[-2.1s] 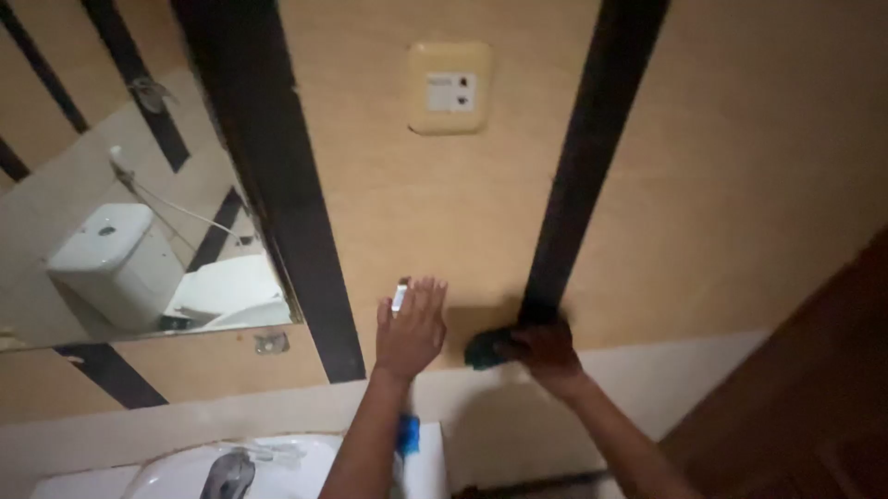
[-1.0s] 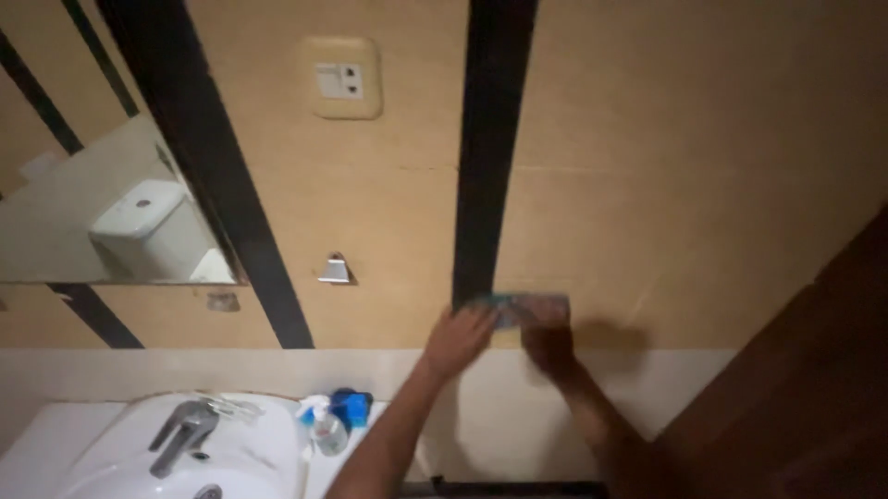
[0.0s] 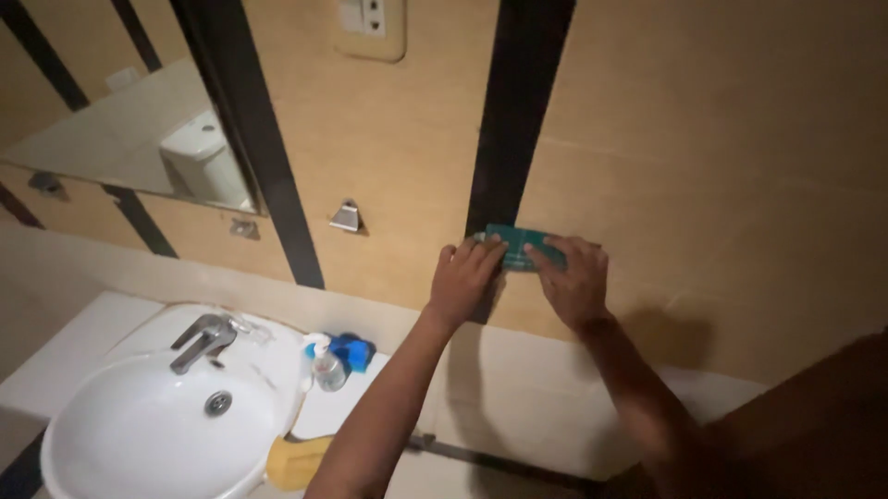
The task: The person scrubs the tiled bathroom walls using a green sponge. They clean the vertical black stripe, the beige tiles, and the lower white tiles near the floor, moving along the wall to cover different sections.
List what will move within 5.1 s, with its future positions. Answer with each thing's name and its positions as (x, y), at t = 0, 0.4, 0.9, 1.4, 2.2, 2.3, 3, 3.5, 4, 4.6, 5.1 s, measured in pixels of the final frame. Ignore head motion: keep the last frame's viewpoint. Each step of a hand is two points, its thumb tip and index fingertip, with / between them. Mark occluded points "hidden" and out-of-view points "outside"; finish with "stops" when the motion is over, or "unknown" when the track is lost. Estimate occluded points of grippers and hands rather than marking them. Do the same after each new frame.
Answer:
green sponge: (529, 249) (509, 312) (576, 151) outside outside outside (665, 145) (597, 282) (574, 328) outside outside
left hand: (498, 268)/(504, 241) (481, 326)/(488, 307) (525, 185)/(540, 145) (604, 22)/outside (697, 7)/outside (692, 12)/outside (609, 173)/(629, 136) (556, 300)/(562, 280) (539, 352)/(548, 330) (692, 15)/outside (742, 5)/outside
right hand: (539, 267)/(528, 248) (525, 322)/(511, 309) (592, 190)/(576, 159) (700, 27)/outside (782, 21)/outside (772, 32)/outside (680, 181)/(667, 146) (615, 295)/(597, 282) (595, 344)/(574, 329) (849, 18)/outside outside

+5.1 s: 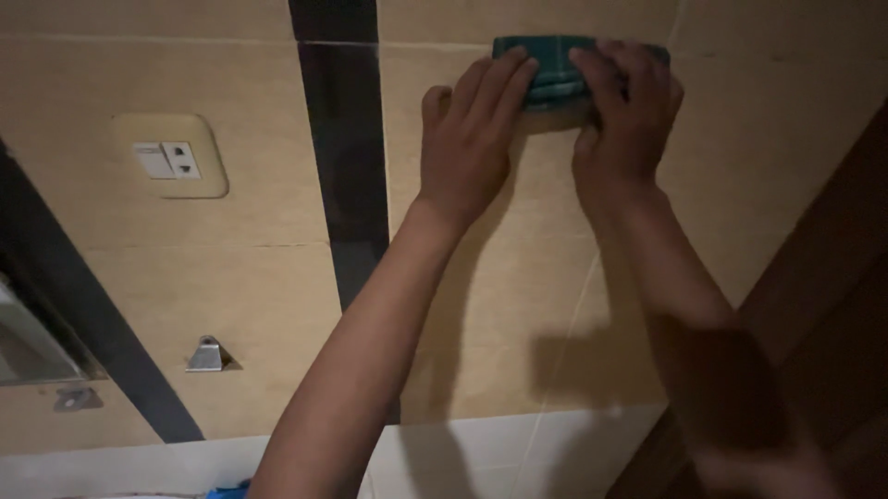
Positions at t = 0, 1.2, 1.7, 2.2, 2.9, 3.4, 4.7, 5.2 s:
green sponge: (566, 72) (504, 210) (465, 323) (462, 414) (568, 164) (680, 108) (577, 275) (540, 391)
left hand: (498, 108)/(527, 59) (455, 240)/(468, 205) (424, 351)/(431, 326) (429, 432)/(436, 414) (510, 198)/(523, 162) unknown
right hand: (607, 117)/(577, 64) (524, 232)/(511, 198) (482, 334)/(466, 313) (478, 418)/(456, 405) (584, 173)/(583, 163) (688, 100)/(693, 85) (598, 298)/(578, 259) (557, 396)/(542, 377)

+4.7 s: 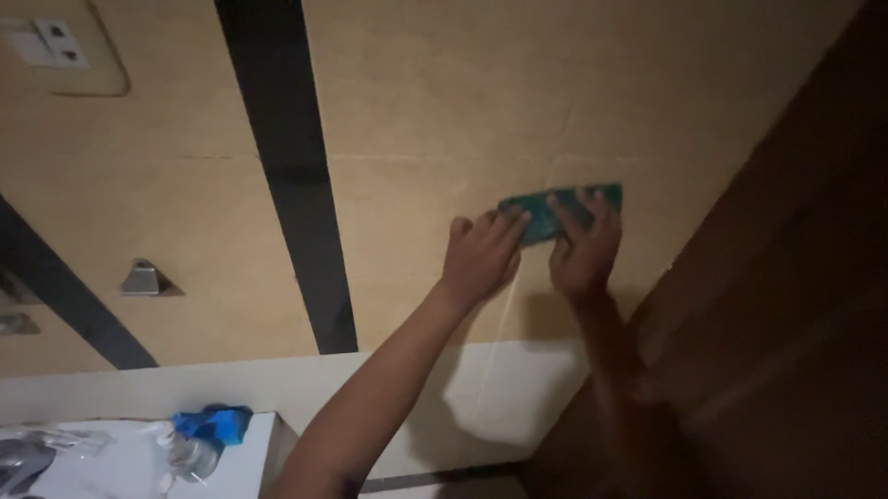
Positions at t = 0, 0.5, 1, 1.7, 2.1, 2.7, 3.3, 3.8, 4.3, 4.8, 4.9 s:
green sponge: (552, 213) (512, 314) (537, 326) (547, 324) (538, 318) (497, 93) (489, 28) (492, 56) (491, 98) (469, 216) (466, 226)
left hand: (516, 249)/(525, 213) (484, 331)/(494, 308) (504, 339)/(524, 301) (517, 333)/(537, 298) (509, 330)/(527, 293) (452, 123)/(473, 78) (458, 53)/(464, 4) (465, 85)/(475, 31) (462, 126)/(470, 81) (448, 240)/(451, 211) (445, 251)/(449, 223)
right hand: (568, 234)/(554, 199) (526, 318)/(515, 303) (548, 338)/(534, 314) (547, 326)/(546, 319) (550, 330)/(538, 309) (515, 123)/(494, 85) (521, 69)/(497, 13) (520, 84)/(496, 37) (523, 129)/(493, 84) (488, 231)/(470, 206) (484, 239)/(467, 220)

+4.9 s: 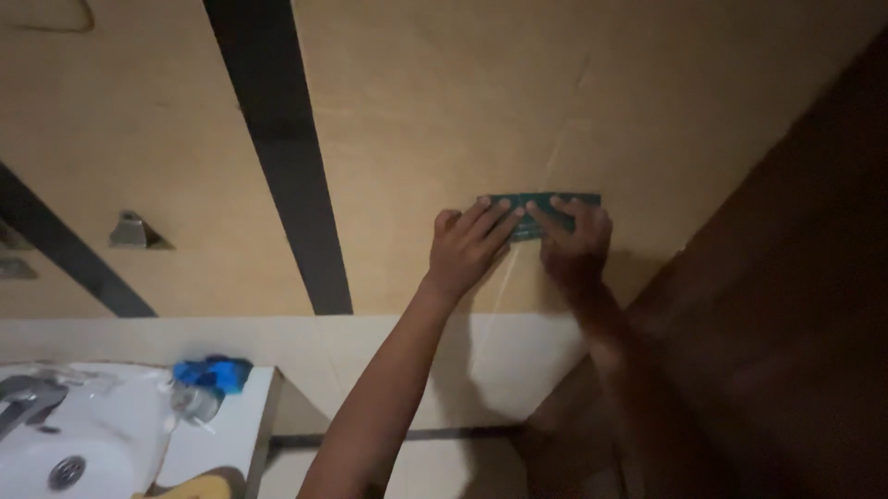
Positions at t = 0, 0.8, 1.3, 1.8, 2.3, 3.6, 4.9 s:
green sponge: (533, 215) (557, 75) (630, 16) (597, 196) outside (716, 128) (336, 246)
left hand: (508, 240)/(518, 212) (505, 104)/(534, 64) (565, 44)/outside (570, 211)/(589, 189) outside (661, 151)/(695, 117) (295, 274)/(310, 240)
right hand: (548, 229)/(533, 208) (566, 63)/(580, 64) (652, 70)/(633, 2) (626, 208)/(612, 188) outside (726, 170)/(723, 112) (370, 263)/(336, 236)

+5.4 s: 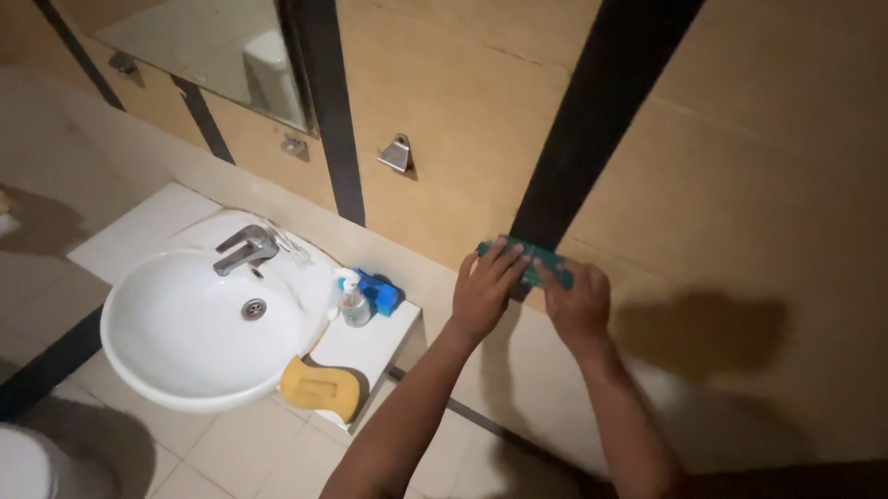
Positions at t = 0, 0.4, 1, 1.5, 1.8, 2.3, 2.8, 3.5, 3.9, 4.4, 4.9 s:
green sponge: (530, 265) (495, 320) (488, 361) (489, 380) (485, 317) (481, 294) (507, 296) (526, 336) (554, 383) (523, 362) (513, 360)
left hand: (507, 279)/(525, 255) (478, 330)/(491, 315) (478, 373)/(487, 358) (458, 383)/(459, 361) (443, 331)/(436, 310) (453, 321)/(448, 295) (496, 321)/(491, 294) (501, 339)/(496, 320) (500, 340)/(500, 329) (487, 353)/(491, 340) (474, 362)/(477, 342)
right hand: (553, 282)/(538, 261) (512, 334)/(500, 317) (502, 376)/(492, 360) (505, 387)/(500, 373) (510, 343)/(501, 316) (499, 317)/(482, 288) (524, 326)/(509, 294) (544, 353)/(530, 336) (552, 375)/(559, 369) (531, 363)/(526, 359) (526, 374)/(516, 358)

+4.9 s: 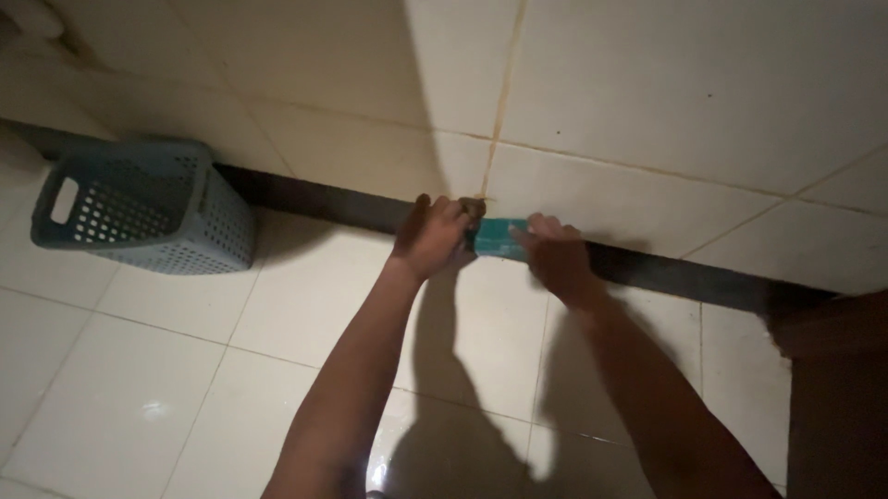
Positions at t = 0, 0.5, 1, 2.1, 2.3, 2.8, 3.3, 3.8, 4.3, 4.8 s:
green sponge: (511, 237) (541, 264) (561, 265) (561, 202) (589, 166) (713, 88) (726, 75) (620, 145) (529, 191) (562, 231)
left hand: (463, 248)/(463, 223) (471, 260)/(468, 237) (485, 263)/(484, 232) (528, 240)/(530, 195) (551, 194)/(564, 151) (651, 119)/(691, 61) (658, 112)/(705, 52) (567, 174)/(587, 131) (490, 215)/(493, 183) (509, 235)/(509, 218)
right hand: (529, 251)/(515, 234) (554, 271)/(553, 265) (566, 262)/(571, 259) (574, 227)/(553, 198) (606, 199)/(588, 161) (727, 141)/(745, 69) (736, 133)/(752, 61) (636, 180)/(633, 125) (534, 209)/(515, 182) (570, 250)/(549, 229)

